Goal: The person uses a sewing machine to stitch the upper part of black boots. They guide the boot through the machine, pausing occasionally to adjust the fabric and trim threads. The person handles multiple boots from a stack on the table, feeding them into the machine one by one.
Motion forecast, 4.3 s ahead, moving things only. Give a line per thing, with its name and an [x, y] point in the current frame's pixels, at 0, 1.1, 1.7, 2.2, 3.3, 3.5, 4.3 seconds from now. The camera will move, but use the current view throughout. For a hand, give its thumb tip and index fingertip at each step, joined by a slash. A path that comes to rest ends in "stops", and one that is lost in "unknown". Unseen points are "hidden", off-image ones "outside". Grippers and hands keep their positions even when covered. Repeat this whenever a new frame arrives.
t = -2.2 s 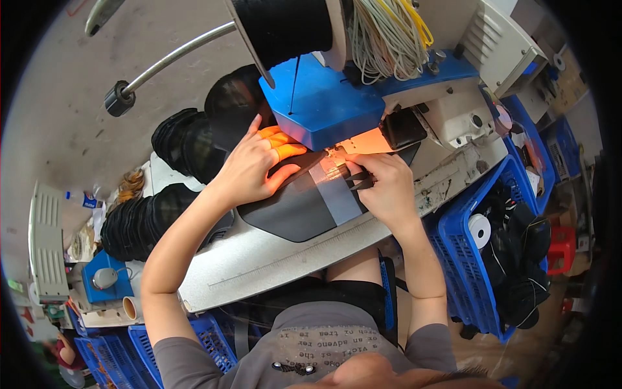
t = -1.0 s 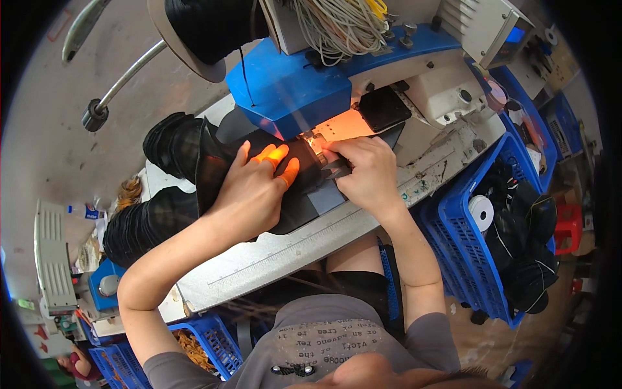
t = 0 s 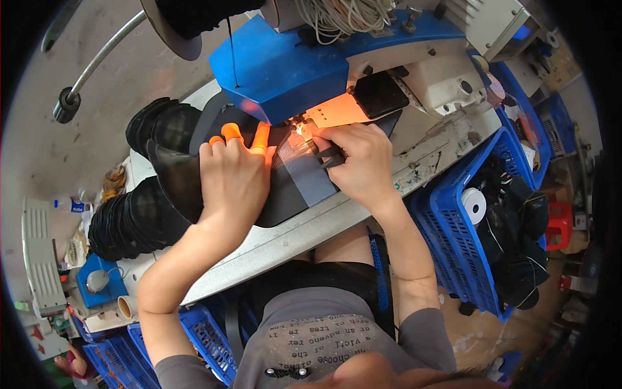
black thread snips: [330, 157] [295, 133] [325, 146] [333, 143] [343, 133] [329, 152] [317, 147]
black boot upper: [209, 175] [209, 179] [162, 203] [162, 211] stops
black boot upper: [177, 128] [177, 128] [177, 128] [177, 128] [209, 137] [212, 143] [210, 132]
left hand: [262, 153]/[260, 130] [266, 164]/[249, 149] [213, 225]/[205, 194] [233, 153]/[220, 129] [278, 179]/[272, 153] [286, 186]/[282, 152] [288, 163]/[281, 138]
right hand: [333, 153]/[323, 140] [304, 144]/[310, 136] [311, 145]/[318, 127] [316, 141]/[321, 125] [343, 140]/[337, 127] [326, 159]/[321, 143] [304, 141]/[307, 125]

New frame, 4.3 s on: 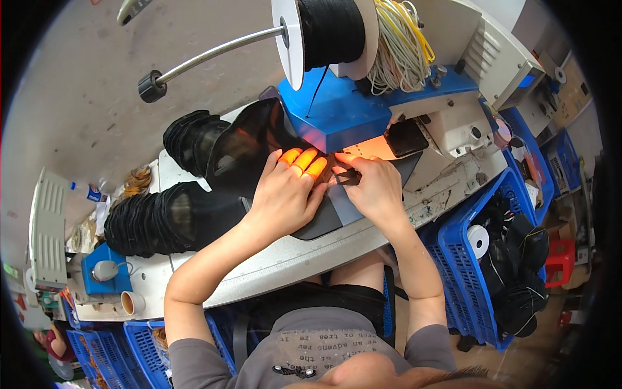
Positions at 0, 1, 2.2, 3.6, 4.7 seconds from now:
black thread snips: [349, 177] [366, 187] [355, 207] [365, 205] [330, 161]
black boot upper: [256, 151] [252, 157] [267, 180] [264, 190] [266, 202]
left hand: [323, 188]/[320, 165] [301, 181]/[304, 161] [293, 205]/[312, 176] [306, 175]/[295, 157] [315, 195]/[290, 185]
right hand: [338, 171]/[341, 157] [361, 177]/[357, 168] [355, 201]/[343, 189] [363, 199]/[354, 186] [338, 170]/[345, 169]

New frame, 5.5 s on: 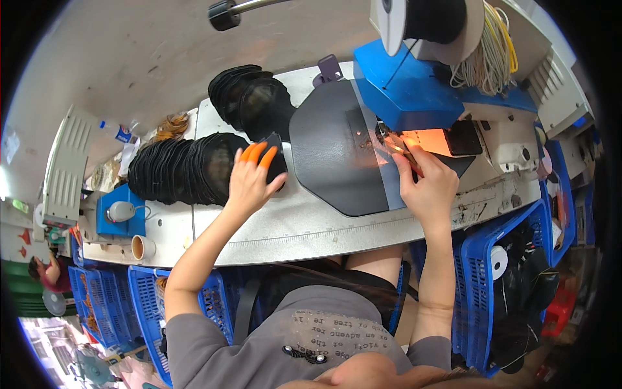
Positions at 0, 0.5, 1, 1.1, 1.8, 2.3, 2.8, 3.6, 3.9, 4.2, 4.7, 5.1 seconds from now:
black thread snips: [410, 163] [412, 158] [410, 158] [416, 159] [402, 166] [397, 155] [398, 156] [413, 170] stops
black boot upper: [264, 105] [264, 105] [252, 101] [249, 84] [312, 123] [312, 104] [311, 93] [317, 93] [310, 123] [327, 146] [309, 114] [311, 146]
left hand: [284, 176]/[272, 147] [311, 126]/[308, 116] [286, 81]/[283, 87] [273, 67]/[275, 77] [369, 177]/[371, 152] [369, 157]/[370, 133] [363, 151]/[367, 130] [353, 142]/[358, 129] [364, 147]/[363, 135] [355, 166]/[368, 148] [347, 148]/[349, 128] [360, 150]/[352, 133]
right hand: [398, 156]/[405, 144] [399, 150]/[406, 144] [397, 151]/[405, 141] [400, 154]/[408, 145] [392, 166]/[401, 156] [385, 151]/[393, 142] [390, 152]/[392, 139] [414, 168]/[411, 154] stops

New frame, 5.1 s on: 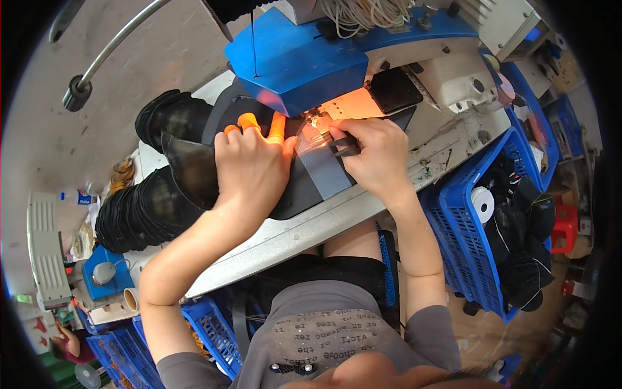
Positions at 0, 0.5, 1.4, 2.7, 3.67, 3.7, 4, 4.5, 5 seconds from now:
black thread snips: [345, 146] [338, 136] [333, 138] [344, 131] [331, 146] [331, 146] [326, 142] [331, 144] [346, 150]
black boot upper: [219, 163] [211, 163] [166, 196] stops
black boot upper: [181, 122] [181, 122] [181, 122] [165, 127] [185, 147] [186, 144] [193, 129] [194, 120] [204, 127]
left hand: [286, 142]/[272, 127] [276, 138]/[259, 117] [217, 216]/[208, 178] [222, 112]/[218, 116] [295, 166]/[295, 137] [296, 162]/[296, 135] [296, 152]/[290, 126] [288, 146]/[291, 126] [272, 151]/[282, 127]
right hand: [345, 143]/[339, 130] [342, 151]/[341, 125] [323, 137]/[327, 122] [329, 129]/[333, 113] [332, 152]/[331, 135] [330, 150]/[330, 134] [320, 139]/[324, 126] [328, 137]/[323, 119] [345, 145]/[337, 132]

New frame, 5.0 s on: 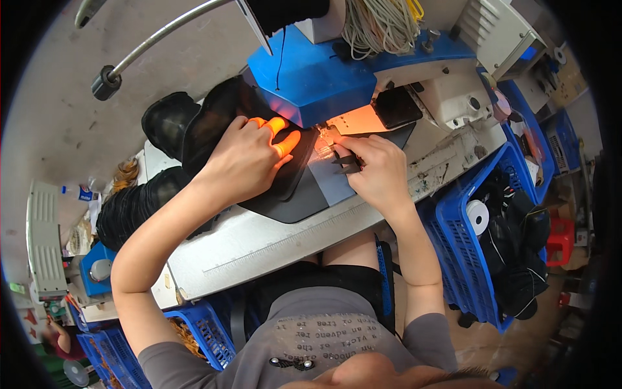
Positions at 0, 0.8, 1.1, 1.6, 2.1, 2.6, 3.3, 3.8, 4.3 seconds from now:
black thread snips: [349, 161] [342, 181] [341, 180] [341, 181] [352, 179] [350, 178] [338, 152] [317, 137] [342, 152]
black boot upper: [225, 131] [247, 163] [245, 159] [233, 150] [222, 136] [231, 168] [243, 174] [234, 184] [183, 199]
left hand: [280, 159]/[289, 138] [296, 144]/[293, 134] [282, 171]/[284, 152] [284, 170]/[294, 146] [276, 152]/[283, 134] [284, 154]/[276, 148] [294, 155]/[275, 162] [302, 172]/[278, 156] [225, 222]/[218, 193]
right hand: [348, 156]/[341, 144] [345, 177]/[323, 157] [345, 176]/[326, 158] [346, 178]/[326, 157] [355, 177]/[336, 152] [357, 172]/[336, 151] [349, 167]/[342, 141] [336, 154]/[334, 140] [333, 150]/[335, 131]

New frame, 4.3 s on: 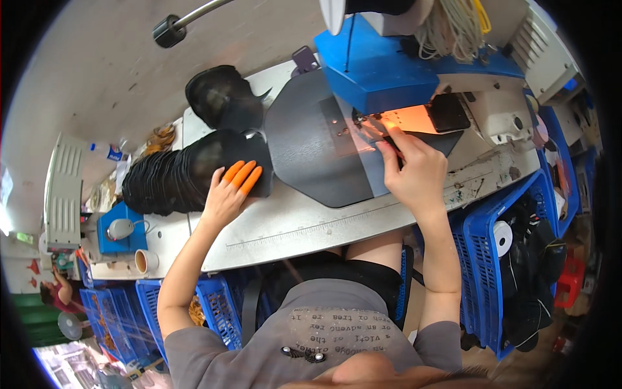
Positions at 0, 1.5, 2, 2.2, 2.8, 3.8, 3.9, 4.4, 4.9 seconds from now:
black boot upper: [225, 99] [279, 114] [281, 114] [281, 101] [280, 86] [280, 129] [285, 138] [277, 116] [274, 139]
left hand: [259, 198]/[258, 169] [333, 163]/[337, 142] [347, 152]/[355, 132] [344, 142]/[354, 124] [341, 131]/[346, 117] [336, 140]/[343, 124] [332, 148]/[341, 132] [332, 143]/[341, 124] [336, 136]/[333, 115]
right hand: [383, 143]/[388, 125] [401, 151]/[391, 136] [378, 149]/[380, 131] [376, 141]/[375, 124] [375, 141]/[373, 121] [398, 153]/[394, 136] stops

